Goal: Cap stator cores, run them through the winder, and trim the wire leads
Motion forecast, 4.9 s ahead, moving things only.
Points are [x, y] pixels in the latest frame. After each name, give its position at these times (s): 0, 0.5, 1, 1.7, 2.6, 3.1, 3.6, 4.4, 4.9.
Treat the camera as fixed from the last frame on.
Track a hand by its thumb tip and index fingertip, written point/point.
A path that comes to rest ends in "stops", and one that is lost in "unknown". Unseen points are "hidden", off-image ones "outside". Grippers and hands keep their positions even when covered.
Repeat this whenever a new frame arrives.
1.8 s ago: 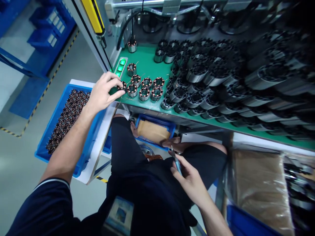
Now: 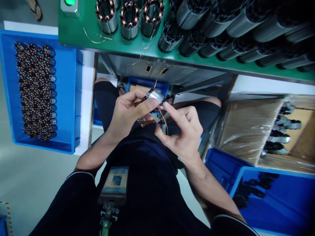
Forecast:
blue-handled wire cutters: [163, 125] [164, 115] [163, 116] [160, 120] [175, 120] [174, 113] [168, 117] [160, 111] [160, 113]
copper-wound stator: [154, 99] [152, 100] outside outside outside outside outside outside hidden
copper-wound stator: [107, 16] [107, 16] [107, 16] [92, 14] [151, 109] [154, 99] [161, 101] [80, 14] [83, 12]
copper-wound stator: [108, 1] [108, 1] [108, 1] [108, 1] [108, 1] [108, 1] [108, 1] [108, 1] outside
left hand: [161, 102]/[153, 104] [161, 105]/[153, 106] [85, 7]/[76, 5] [113, 34]/[103, 37] [178, 125]/[154, 113] [162, 105]/[151, 107] [176, 103]/[157, 108] [97, 28]/[86, 23] [115, 7]/outside
right hand: [159, 122]/[161, 101] [159, 118]/[157, 101] [158, 120]/[155, 106] [157, 125]/[153, 112] [167, 126]/[159, 108] [160, 117]/[161, 99] [159, 115]/[165, 98] [157, 116]/[154, 102] [157, 118]/[154, 106]

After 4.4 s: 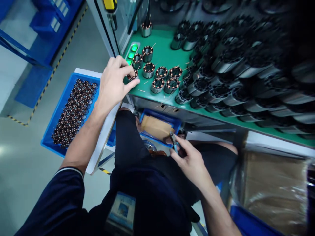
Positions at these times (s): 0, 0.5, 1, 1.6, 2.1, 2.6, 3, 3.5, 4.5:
blue-handled wire cutters: [175, 144] [174, 146] [188, 148] [191, 154] [190, 148] [181, 149] [183, 146] [171, 148] [180, 149]
copper-wound stator: [131, 76] [133, 73] [135, 70] stops
copper-wound stator: [148, 69] [148, 66] [169, 133] [174, 140] [174, 134] [178, 136] [174, 134] [140, 68] [153, 62]
copper-wound stator: [157, 85] [157, 85] [157, 85] [157, 85] [157, 85] [157, 85] [157, 85] [157, 85] [159, 104]
left hand: [139, 83]/[133, 80] [152, 75]/[148, 70] [187, 142]/[170, 139] [193, 153]/[174, 143] [183, 144]/[171, 137] [189, 140]/[176, 139] [185, 141]/[175, 137] [151, 76]/[141, 70] [170, 108]/[161, 108]
right hand: [171, 148]/[169, 134] [171, 150]/[169, 138] [178, 154]/[177, 134] [182, 156]/[177, 137] [178, 149]/[178, 133] [175, 148]/[179, 134] [178, 149]/[177, 134] [169, 151]/[165, 136] [174, 153]/[172, 135]

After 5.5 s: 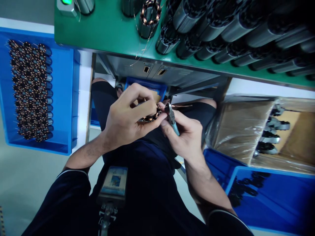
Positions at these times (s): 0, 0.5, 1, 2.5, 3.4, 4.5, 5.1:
blue-handled wire cutters: [172, 119] [161, 120] [164, 113] [169, 114] [175, 112] [165, 109] [156, 113]
copper-wound stator: [150, 110] [155, 99] [154, 101] outside stops
copper-wound stator: [131, 7] [131, 7] [131, 7] [142, 99] [150, 99] [138, 85] [122, 5]
copper-wound stator: [149, 19] [149, 19] [149, 19] [149, 19] [149, 19] [149, 19] [142, 19]
left hand: [164, 113]/[151, 117] [163, 100]/[151, 103] [164, 102]/[154, 105] [162, 99]/[145, 105] [162, 108]/[149, 107] [152, 85]/[140, 86] [141, 35]/[139, 11]
right hand: [160, 121]/[154, 106] [155, 119]/[158, 97] [159, 115]/[156, 98] [159, 121]/[157, 95] [160, 116]/[161, 93] [157, 114]/[156, 93] [152, 119]/[148, 103]

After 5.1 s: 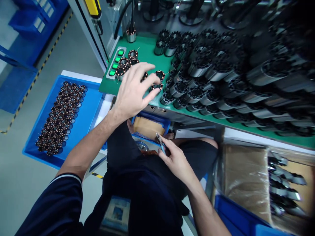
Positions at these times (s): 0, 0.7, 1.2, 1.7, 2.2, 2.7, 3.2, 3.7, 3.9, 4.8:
blue-handled wire cutters: [162, 144] [176, 144] [178, 145] [176, 145] [171, 148] [167, 142] [167, 139] [166, 143] [176, 140] [184, 152]
copper-wound stator: [156, 87] [161, 131] [162, 137] [165, 135] [167, 135] [158, 128] [137, 86] stops
copper-wound stator: [159, 76] [159, 76] [159, 76] [159, 76] [159, 76] [159, 76] [159, 76] [159, 77] [165, 97] [167, 138]
left hand: [154, 92]/[154, 82] [174, 139]/[163, 137] [187, 147]/[177, 136] [170, 145]/[162, 137] [175, 142]/[165, 139] [166, 131]/[157, 132] [141, 94]/[136, 89] [165, 88]/[162, 81] [175, 109]/[168, 106] [190, 135]/[177, 129]
right hand: [158, 148]/[155, 134] [167, 149]/[169, 128] [170, 150]/[167, 131] [167, 146]/[168, 129] [164, 147]/[171, 131] [160, 144]/[160, 129] [160, 141]/[161, 129] [159, 147]/[165, 128] [169, 147]/[167, 133] [176, 155]/[169, 136]

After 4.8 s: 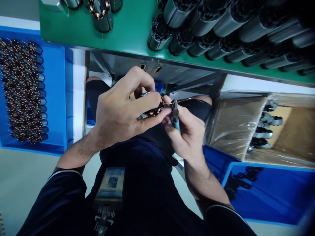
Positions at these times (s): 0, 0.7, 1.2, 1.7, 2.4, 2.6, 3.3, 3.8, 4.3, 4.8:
blue-handled wire cutters: [176, 118] [163, 119] [168, 113] [165, 111] [152, 111] [158, 112] hidden hidden hidden hidden
copper-wound stator: [101, 14] [101, 14] [101, 14] [101, 14] [101, 14] [101, 14] [101, 14] [101, 14] [98, 25] [103, 32]
copper-wound stator: [154, 105] [158, 95] [158, 102] [153, 98] [76, 29] [79, 23] [79, 23] [79, 23] [79, 23] [85, 29]
left hand: [188, 92]/[168, 88] [172, 96]/[155, 102] [174, 101]/[160, 106] [165, 98]/[156, 105] [93, 32]/[80, 25] [52, 18]/[52, 27] [59, 33]/[60, 46] [67, 40]/[70, 51] [70, 31]/[73, 49] [62, 31]/[66, 47]
right hand: [167, 123]/[157, 101] [157, 116]/[163, 94] [158, 115]/[167, 89] [156, 111]/[158, 90] [148, 118]/[157, 94] [151, 118]/[157, 97] unknown

